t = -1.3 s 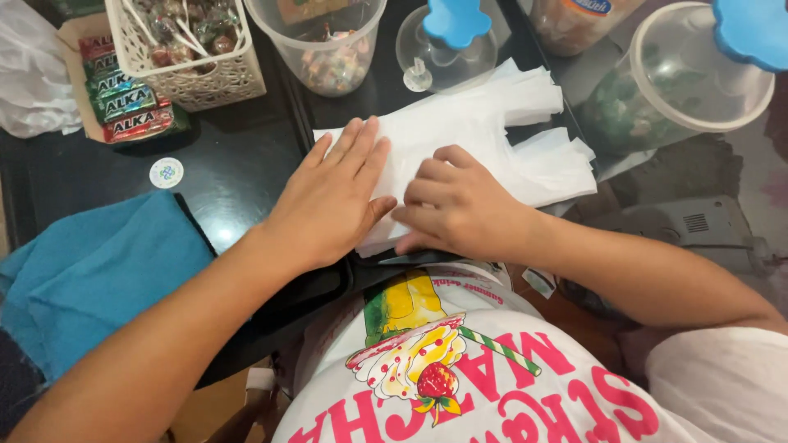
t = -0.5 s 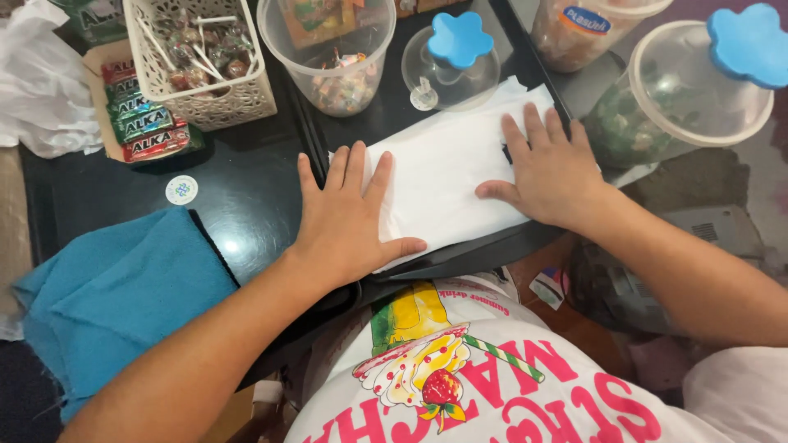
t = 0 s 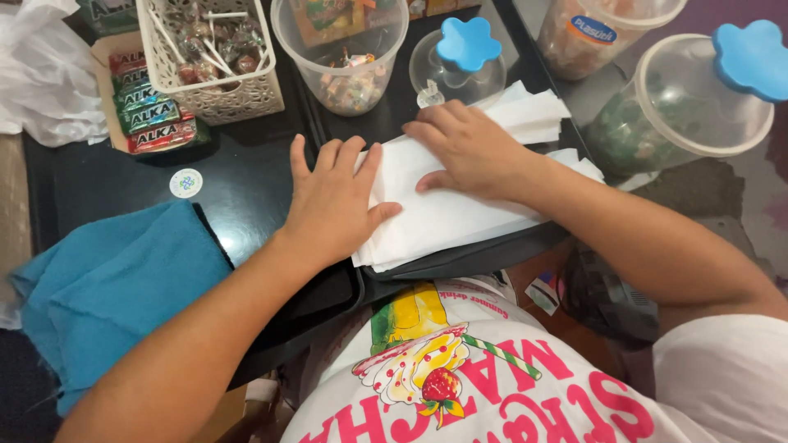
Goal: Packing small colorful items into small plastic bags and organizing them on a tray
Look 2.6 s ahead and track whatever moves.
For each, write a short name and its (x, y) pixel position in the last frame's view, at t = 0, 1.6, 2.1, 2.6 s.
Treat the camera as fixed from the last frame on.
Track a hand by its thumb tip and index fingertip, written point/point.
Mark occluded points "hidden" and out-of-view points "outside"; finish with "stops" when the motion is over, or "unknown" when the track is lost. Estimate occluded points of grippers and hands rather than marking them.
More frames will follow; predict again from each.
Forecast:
clear lid with blue flower knob: (459, 65) hidden hidden (337, 19)
left hand: (400, 205)/(379, 145) (392, 200)/(393, 159) (393, 194)/(390, 154) (332, 87)/(262, 18)

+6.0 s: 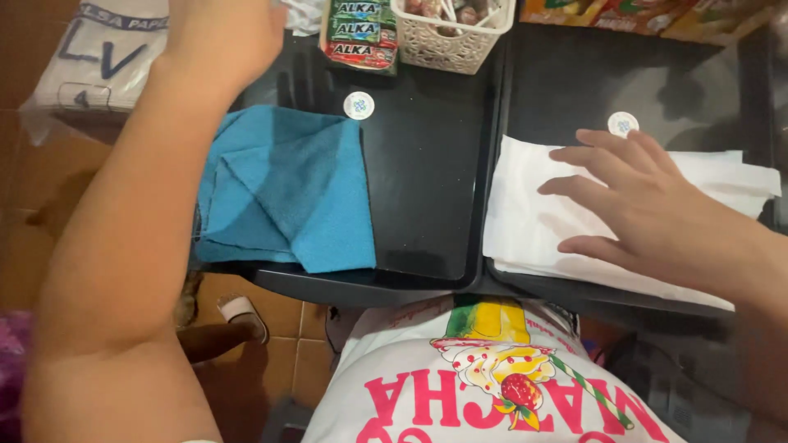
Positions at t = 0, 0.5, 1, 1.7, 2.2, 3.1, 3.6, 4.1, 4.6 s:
crumpled white plastic bag of candies: hidden hidden (634, 182) (644, 227) (670, 194) (704, 232) (706, 228) (603, 212) (614, 199)
right hand: (567, 252)/(553, 195) (616, 229)/(610, 187) (711, 224)/(727, 178) (678, 232)/(666, 198) (734, 198)/(764, 192) outside/(758, 202) outside (621, 238)/(618, 166) (642, 258)/(646, 262)

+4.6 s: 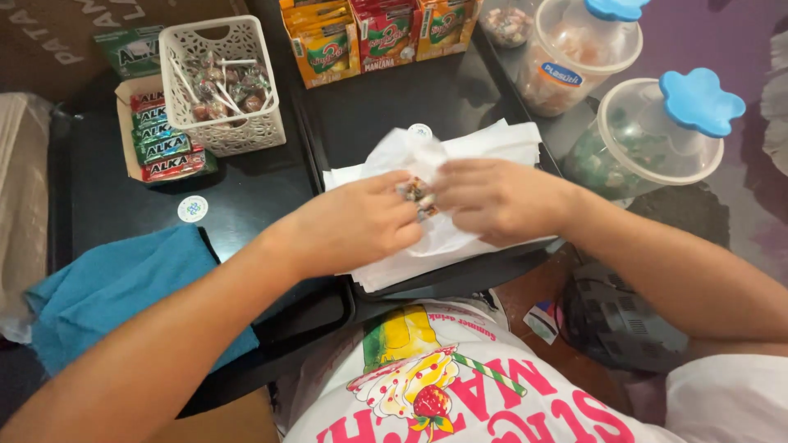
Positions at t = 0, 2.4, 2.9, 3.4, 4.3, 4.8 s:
clear plastic candy jar: (506, 22) (345, 89) (336, 94) (341, 86) (327, 94) (327, 94)
clear lid with blue flower knob: hidden (341, 65) hidden hidden (382, 109) (382, 109)
crumpled white plastic bag of candies: (419, 191) (415, 201) (415, 201) (415, 201) (407, 213) (381, 176)
left hand: (404, 228)/(405, 231) (357, 119)/(302, 45) (365, 116)/(266, 32) (366, 120)/(258, 23) (377, 233)/(371, 198) (321, 193)/(337, 157)
right hand: (455, 227)/(466, 227) (436, 196)/(453, 164) unknown

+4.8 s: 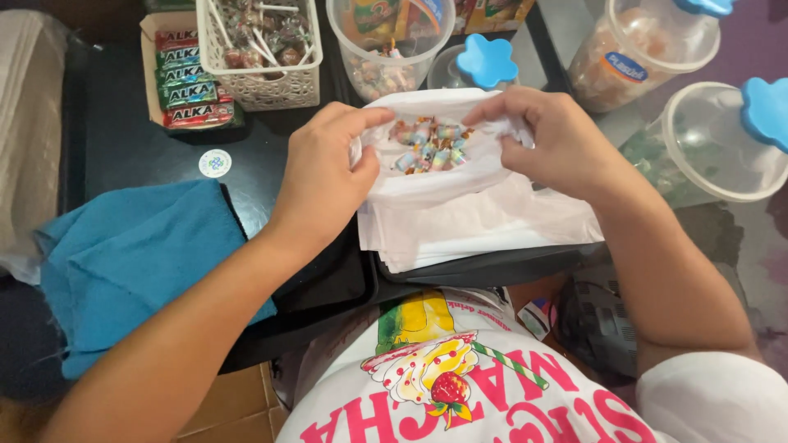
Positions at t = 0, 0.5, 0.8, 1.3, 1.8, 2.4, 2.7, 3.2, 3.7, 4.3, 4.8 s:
crumpled white plastic bag of candies: (433, 148) (422, 173) (419, 180) (422, 171) (416, 179) (412, 182) (415, 168) (409, 184) (415, 167) (410, 182) (413, 167)
left hand: (370, 157)/(393, 121) (387, 205)/(376, 154) (380, 179)/(395, 143) (401, 219)/(381, 121) (401, 217)/(378, 116) (400, 216)/(383, 116) (401, 214)/(384, 115) (401, 214)/(381, 131) (398, 213)/(380, 132) (398, 214)/(375, 130) (396, 216)/(372, 131)
right hand: (503, 156)/(473, 126) (470, 201)/(451, 146) (426, 151)/(415, 150) (428, 112)/(418, 115) (432, 146)/(427, 138) (408, 157)/(415, 148) (426, 61)/(425, 38) (406, 163)/(397, 148) unknown

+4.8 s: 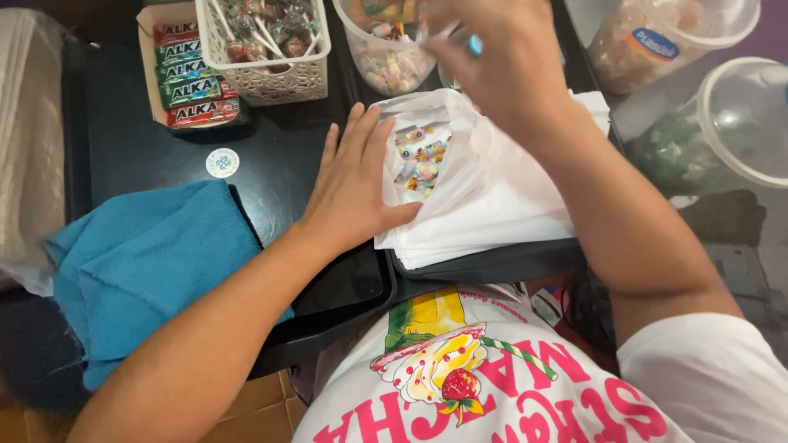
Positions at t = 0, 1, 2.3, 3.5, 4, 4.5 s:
crumpled white plastic bag of candies: (433, 160) (427, 178) (444, 166) (445, 178) (446, 168) (439, 169)
left hand: (416, 212)/(390, 123) (418, 212)/(390, 118) (415, 211)/(389, 121) (428, 201)/(423, 139) (423, 215)/(417, 140) (436, 212)/(440, 213)
right hand: (417, 66)/(429, 70) (413, 138)/(411, 135) (430, 93)/(415, 85) (431, 132)/(434, 120) (472, 188)/(468, 149) (449, 156)/(460, 142)

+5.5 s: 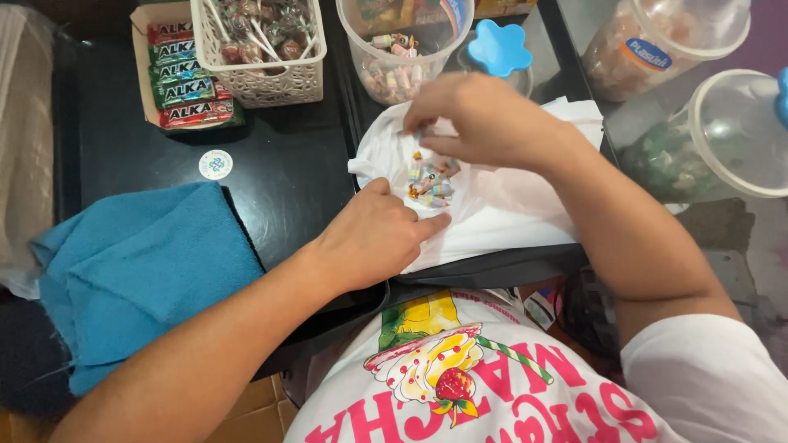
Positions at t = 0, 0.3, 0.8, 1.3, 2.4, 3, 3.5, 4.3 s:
crumpled white plastic bag of candies: (426, 170) (428, 162) (419, 174) (430, 162) (421, 168) (430, 163) (409, 177) (409, 175)
right hand: (424, 137)/(411, 133) (431, 40)/(422, 32) (427, 178)/(417, 169) (428, 49)/(443, 48) (438, 182)/(434, 176) (435, 26)/(449, 24) (399, 131)/(390, 130) (395, 145)/(384, 138)

